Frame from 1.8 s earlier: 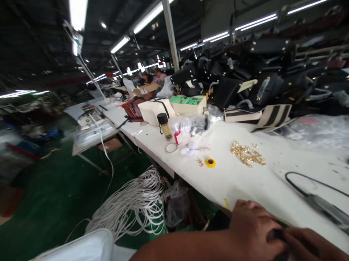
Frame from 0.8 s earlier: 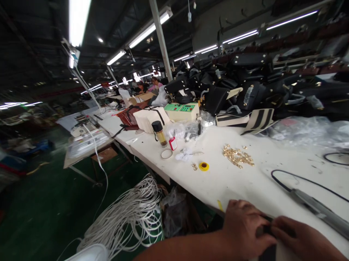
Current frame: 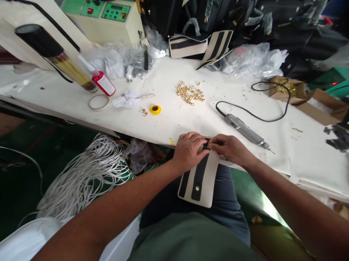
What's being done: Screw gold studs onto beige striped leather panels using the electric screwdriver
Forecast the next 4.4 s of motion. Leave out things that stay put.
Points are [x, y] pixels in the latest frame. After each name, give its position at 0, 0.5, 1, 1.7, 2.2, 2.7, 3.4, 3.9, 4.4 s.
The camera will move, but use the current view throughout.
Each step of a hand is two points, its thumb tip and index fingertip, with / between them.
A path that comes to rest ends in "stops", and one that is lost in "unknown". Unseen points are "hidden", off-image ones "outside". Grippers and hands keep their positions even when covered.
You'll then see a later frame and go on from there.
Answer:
grey corded electric screwdriver: [245, 130] [245, 130] [245, 130] [245, 130] [244, 128] [260, 126] [242, 127] [237, 128] [237, 132]
right hand: [210, 146]/[210, 148] [208, 146]/[211, 148] [207, 147]/[211, 147] [215, 140]/[214, 143] [244, 133]/[247, 127] [235, 118]/[236, 125] [215, 126]/[222, 137] [209, 132]/[214, 141] [209, 132]/[214, 141]

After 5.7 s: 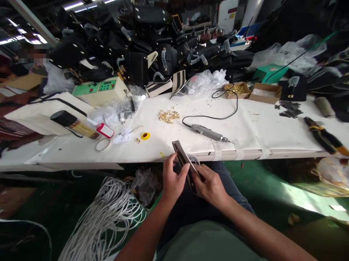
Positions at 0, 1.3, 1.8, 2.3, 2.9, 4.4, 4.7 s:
beige striped leather panel with gold studs: [185, 164] [183, 174] [181, 167] [177, 166] [179, 167] outside [305, 81]
left hand: [186, 163]/[179, 153] [170, 160]/[175, 159] [180, 168]/[186, 168] [178, 170]/[185, 179] [181, 170]/[183, 184] unknown
right hand: [194, 174]/[188, 166] [196, 170]/[196, 168] [193, 178]/[197, 173] [192, 180]/[190, 177] [193, 183]/[188, 182] outside [323, 76]/[315, 81]

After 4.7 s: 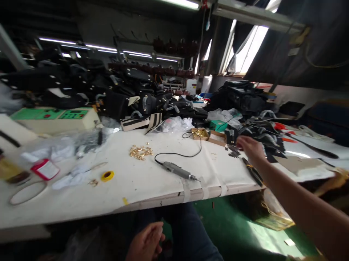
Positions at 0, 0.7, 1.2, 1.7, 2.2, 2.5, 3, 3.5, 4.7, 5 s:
beige striped leather panel with black back: [155, 121] [155, 121] [155, 121] [153, 123] [153, 121] [144, 158] [115, 243] outside [96, 252] outside
small gold stud fitting: hidden hidden hidden hidden hidden hidden hidden [91, 191] [93, 231] [103, 236]
right hand: [239, 136]/[238, 137] [118, 169]/[118, 171] [129, 155]/[130, 156] [148, 134]/[147, 133] [153, 112]/[155, 112] [145, 134]/[148, 136] [109, 208]/[115, 210] [94, 190]/[94, 190] [94, 229]/[95, 226] [105, 234]/[107, 233]

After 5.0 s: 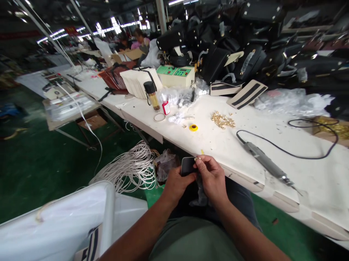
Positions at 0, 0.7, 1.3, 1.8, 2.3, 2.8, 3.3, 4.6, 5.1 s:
beige striped leather panel with black back: [192, 176] [194, 171] [192, 164] [196, 165] [205, 167] [242, 192] outside [235, 174] [233, 180]
small gold stud fitting: [195, 160] [199, 167] [197, 166] [197, 168] [202, 167] hidden hidden hidden hidden
left hand: [199, 174]/[196, 171] [198, 177]/[194, 172] [196, 175]/[193, 166] [197, 176]/[196, 169] [200, 176]/[199, 166] [212, 189]/[213, 168] [230, 193]/[233, 177] [230, 160]/[228, 154] [229, 161]/[227, 151]
right hand: [198, 160]/[196, 159] [201, 168]/[199, 167] [199, 168]/[198, 169] [199, 171]/[196, 171] [203, 169]/[203, 172] [208, 190]/[214, 174] [240, 184]/[235, 186] [235, 160]/[239, 163] [233, 162]/[235, 159]

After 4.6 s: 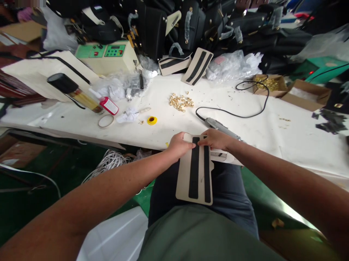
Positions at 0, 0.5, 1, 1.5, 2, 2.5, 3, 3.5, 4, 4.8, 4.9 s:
right hand: [198, 145]/[202, 147] [198, 146]/[199, 143] [198, 145]/[200, 146] [191, 114]/[191, 114] [208, 101]/[207, 102] [289, 128]/[287, 127] [279, 129]/[280, 130] [281, 127]/[283, 128] [204, 141]/[206, 145] [196, 143]/[196, 145] [196, 143]/[196, 146]

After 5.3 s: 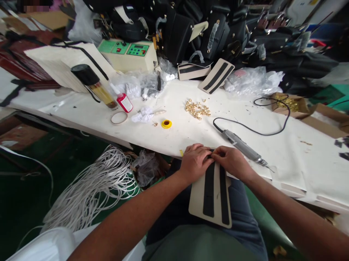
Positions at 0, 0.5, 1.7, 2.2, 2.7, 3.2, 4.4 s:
beige striped leather panel with black back: [211, 190] [213, 193] [211, 176] [214, 183] hidden hidden [212, 189]
grey corded electric screwdriver: [244, 147] [244, 147] [256, 135] [271, 131] hidden hidden hidden
right hand: [213, 154]/[214, 157] [213, 156]/[214, 158] [249, 129]/[243, 137] [242, 125]/[237, 130] unknown

